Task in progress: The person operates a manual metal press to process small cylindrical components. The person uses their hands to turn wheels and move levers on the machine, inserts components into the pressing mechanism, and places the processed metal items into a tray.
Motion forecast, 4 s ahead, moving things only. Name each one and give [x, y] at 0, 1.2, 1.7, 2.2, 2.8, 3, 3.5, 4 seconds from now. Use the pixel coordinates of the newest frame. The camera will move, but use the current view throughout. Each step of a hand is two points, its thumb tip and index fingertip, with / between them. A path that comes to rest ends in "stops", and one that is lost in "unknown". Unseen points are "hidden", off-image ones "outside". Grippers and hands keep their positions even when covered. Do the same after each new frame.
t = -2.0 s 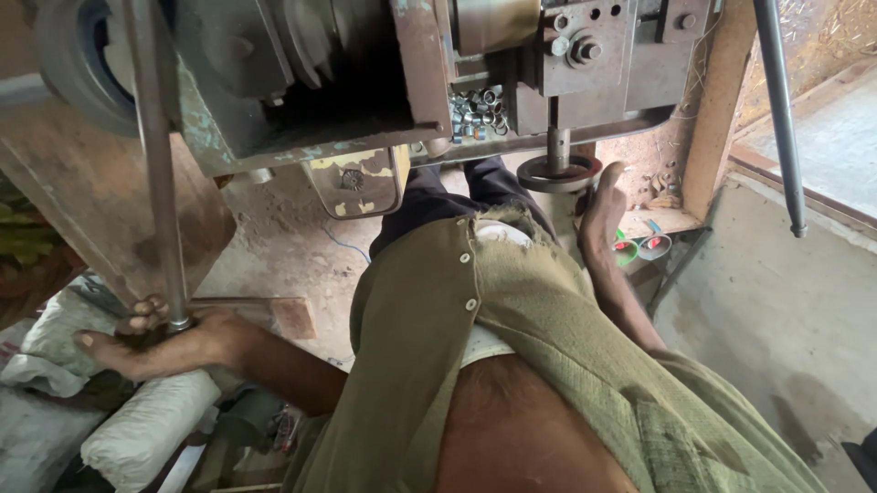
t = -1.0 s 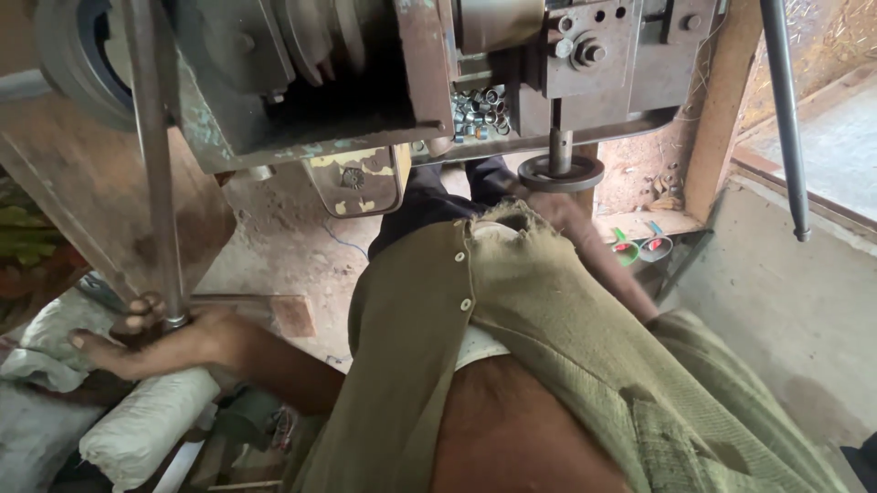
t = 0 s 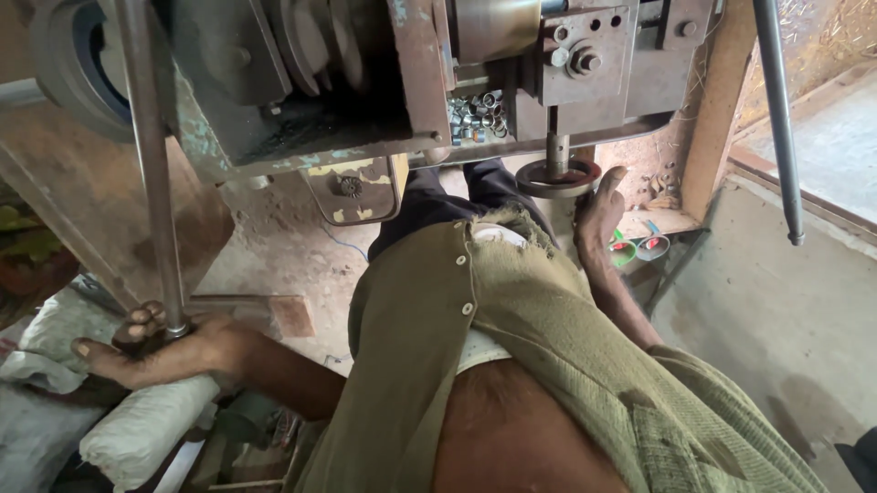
long steel lever: [155, 168] [179, 168] [154, 177] [155, 176] [166, 182] [160, 184] [175, 179] [155, 178]
left hand: [91, 357]/[73, 341] [171, 311]/[118, 347] [101, 374]/[69, 344] [145, 334]/[87, 349] [125, 355]/[83, 347] [136, 345]/[89, 348] [162, 328]/[108, 361] [95, 371]/[81, 346]
right hand: [625, 172]/[576, 195] [550, 186]/[541, 180] [540, 189]/[549, 172] [621, 173]/[574, 179] [543, 194]/[533, 196] [552, 186]/[544, 180] [549, 182]/[536, 175] [538, 194]/[547, 173]

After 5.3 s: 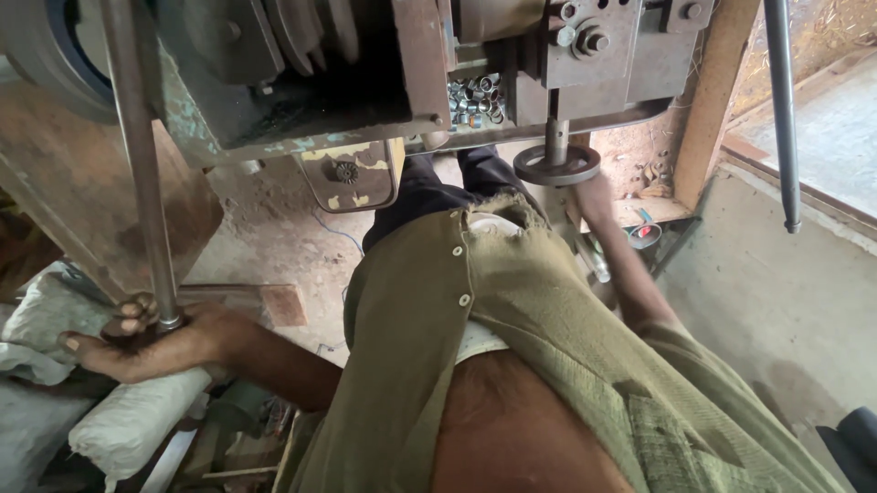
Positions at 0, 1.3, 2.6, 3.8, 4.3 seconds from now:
long steel lever: [143, 163] [143, 161] [171, 143] [159, 145] [151, 147]
left hand: [102, 360]/[66, 334] [89, 356]/[57, 330] [166, 293]/[120, 330] [126, 322]/[80, 332] [140, 309]/[89, 332]
right hand: [561, 170]/[557, 171] [618, 158]/[573, 159] [540, 157]/[537, 151] [636, 151]/[584, 168] [528, 171]/[527, 177]

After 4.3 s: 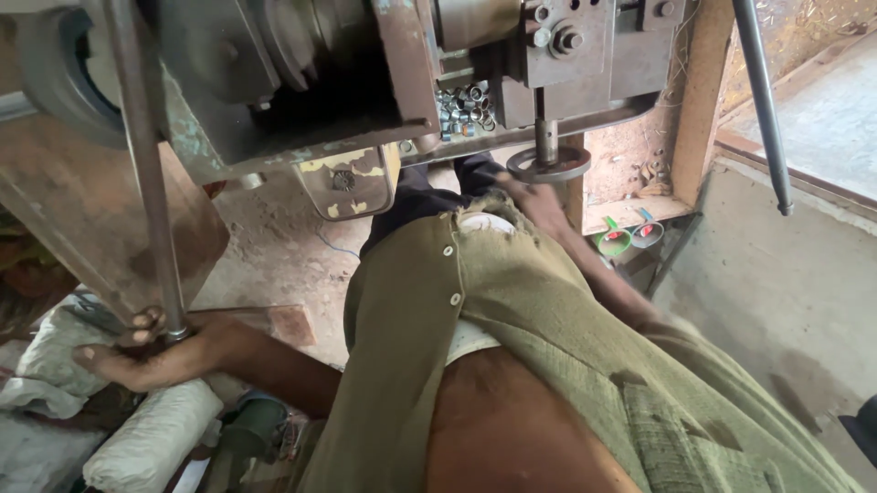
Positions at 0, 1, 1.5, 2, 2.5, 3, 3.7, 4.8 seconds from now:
long steel lever: [147, 168] [147, 177] [150, 180] [143, 184] [146, 185] [142, 183] stops
left hand: [138, 325]/[89, 348] [140, 336]/[89, 354] [136, 344]/[92, 347] [142, 338]/[96, 354] [135, 344]/[87, 356] [115, 342]/[82, 354] [94, 373]/[63, 349] [107, 368]/[67, 354]
right hand: [515, 175]/[515, 181] [557, 190]/[548, 175] [602, 156]/[563, 160] [604, 147]/[567, 176] [565, 186]/[554, 185] [522, 181]/[513, 174] [587, 159]/[549, 176] [533, 193]/[521, 192]

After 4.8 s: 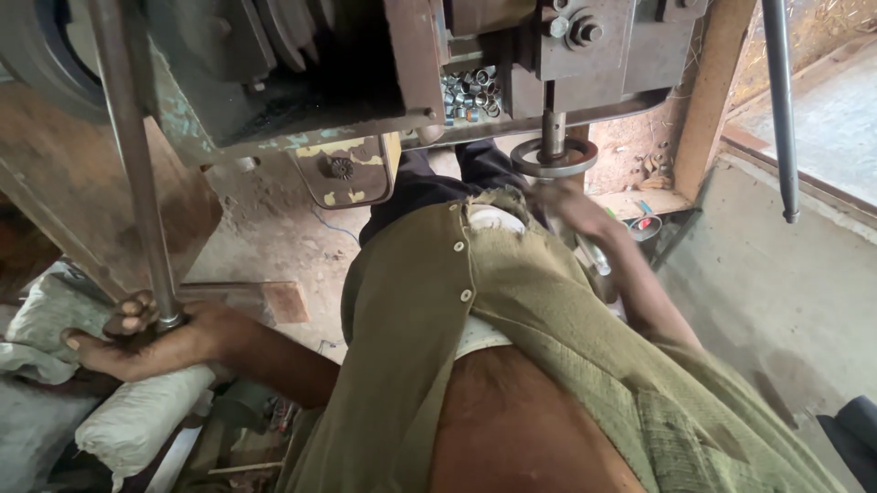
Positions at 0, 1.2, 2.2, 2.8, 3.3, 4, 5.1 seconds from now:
left hand: [104, 351]/[62, 334] [107, 346]/[56, 334] [137, 292]/[78, 338] [105, 349]/[59, 328] [117, 334]/[68, 333] [115, 333]/[70, 330] [104, 350]/[57, 326]
right hand: [545, 186]/[532, 183] [622, 143]/[574, 150] [568, 191]/[551, 188] [546, 184]/[538, 175] [586, 159]/[553, 166] [566, 160]/[549, 164] [569, 176]/[560, 164]

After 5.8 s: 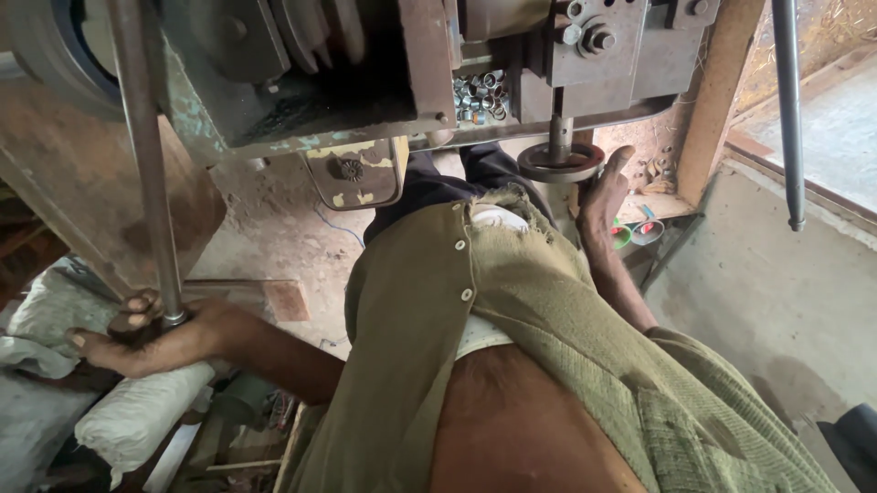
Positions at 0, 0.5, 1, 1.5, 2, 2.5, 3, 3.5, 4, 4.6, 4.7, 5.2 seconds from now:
left hand: [101, 355]/[70, 326] [109, 354]/[71, 325] [148, 322]/[88, 350] [91, 338]/[73, 319] [95, 345]/[63, 323] [95, 344]/[68, 324] [116, 341]/[72, 330] [96, 347]/[55, 329] [84, 346]/[76, 322] [91, 352]/[60, 325] [92, 352]/[62, 325] [127, 331]/[76, 328]
right hand: [635, 149]/[581, 173] [536, 172]/[528, 176] [532, 176]/[532, 170] [571, 184]/[559, 172] [622, 151]/[578, 157] [606, 157]/[573, 164] [569, 183]/[557, 182] [527, 176]/[529, 169] [548, 172]/[540, 176] [629, 140]/[580, 154] [619, 143]/[578, 153] [583, 179]/[570, 172]

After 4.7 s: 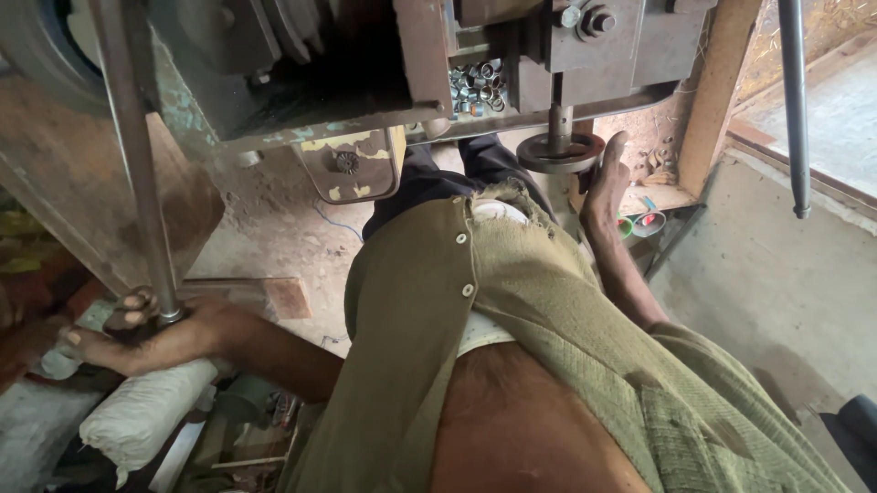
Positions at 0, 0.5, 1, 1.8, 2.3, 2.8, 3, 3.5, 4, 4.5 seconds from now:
long steel lever: [137, 159] [138, 161] [143, 165] [136, 167] [142, 165] [142, 160] [159, 166] [141, 160] stops
left hand: [88, 355]/[58, 327] [123, 334]/[71, 332] [125, 312]/[74, 336] [90, 356]/[57, 328] [96, 352]/[64, 324] [142, 293]/[90, 333] [168, 286]/[110, 342] [92, 349]/[58, 323] [135, 325]/[81, 330] [145, 325]/[86, 339]
right hand: [618, 139]/[576, 148] [582, 174]/[569, 167] [540, 169]/[530, 156] [628, 146]/[576, 151] [583, 158]/[561, 166] [554, 187]/[543, 191] [539, 160]/[543, 152] [576, 167]/[571, 155] [623, 140]/[578, 137] [591, 153]/[564, 160]

